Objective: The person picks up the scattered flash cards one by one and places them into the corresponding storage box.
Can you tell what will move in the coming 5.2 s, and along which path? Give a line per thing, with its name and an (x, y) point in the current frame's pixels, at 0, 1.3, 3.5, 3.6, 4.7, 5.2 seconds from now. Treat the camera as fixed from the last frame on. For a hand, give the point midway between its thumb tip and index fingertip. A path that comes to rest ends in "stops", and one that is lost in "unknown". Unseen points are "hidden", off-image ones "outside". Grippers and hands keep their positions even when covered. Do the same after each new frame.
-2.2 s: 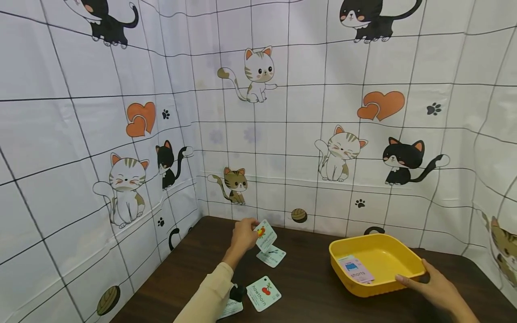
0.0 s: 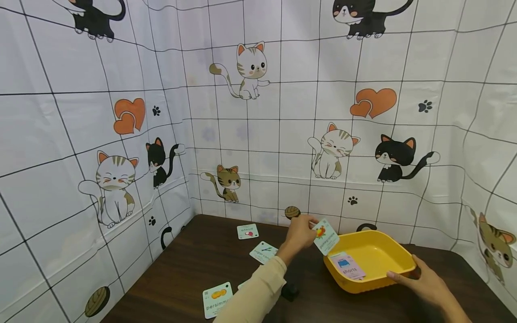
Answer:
mint flash card with orange animal picture: (325, 237) (346, 247) (344, 265) stops
left hand: (318, 227) (340, 240) (340, 243) (340, 243) (306, 239) (289, 238)

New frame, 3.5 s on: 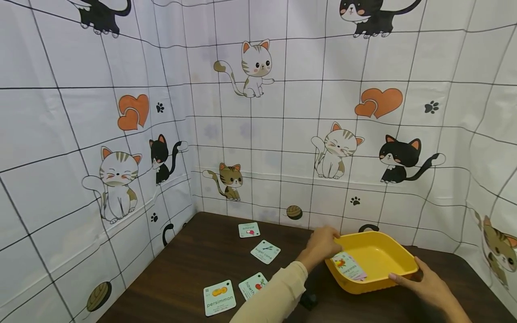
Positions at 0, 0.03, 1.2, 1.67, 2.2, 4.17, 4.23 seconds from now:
left hand: (342, 244) (342, 244) (308, 239) (290, 238) (274, 242) (266, 250) (266, 249)

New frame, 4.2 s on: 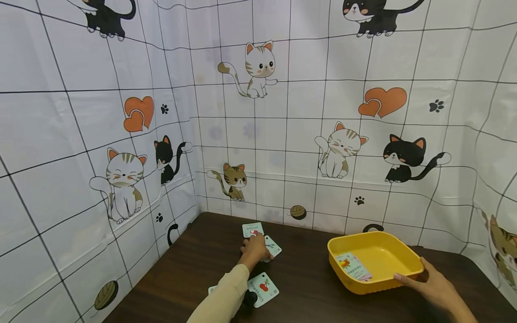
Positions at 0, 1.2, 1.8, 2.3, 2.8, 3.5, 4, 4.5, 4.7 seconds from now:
mint flash card with thin dark picture: (271, 248) (270, 244) (293, 234) (314, 233) (326, 235) (336, 237) (344, 240) (351, 245) (354, 246)
left hand: (270, 249) (268, 234) (287, 226) (308, 225) (319, 226) (329, 228) (338, 232) (343, 238) (346, 240)

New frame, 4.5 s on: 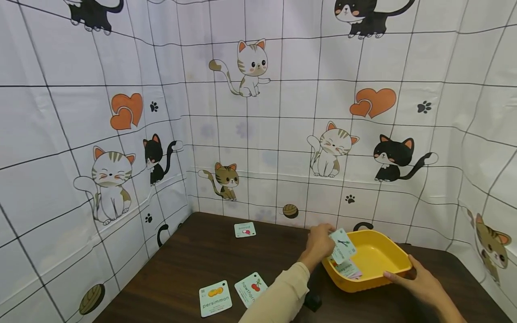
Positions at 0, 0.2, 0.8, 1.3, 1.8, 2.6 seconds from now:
mint flash card with thin dark picture: (342, 246) (344, 247) (345, 251) (346, 254) (348, 256) (345, 263)
left hand: (335, 239) (337, 240) (342, 244) (346, 247) (347, 248) (342, 242)

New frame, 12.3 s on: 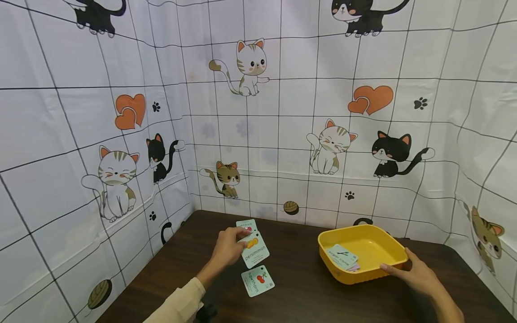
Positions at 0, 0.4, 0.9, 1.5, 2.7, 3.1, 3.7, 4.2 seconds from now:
persimmon flash card: (254, 249) (268, 246) (278, 244) (292, 242) (329, 239) (339, 239) (341, 242) (349, 250)
left hand: (251, 239) (264, 236) (274, 234) (289, 231) (325, 229) (333, 229) (336, 232) (343, 239)

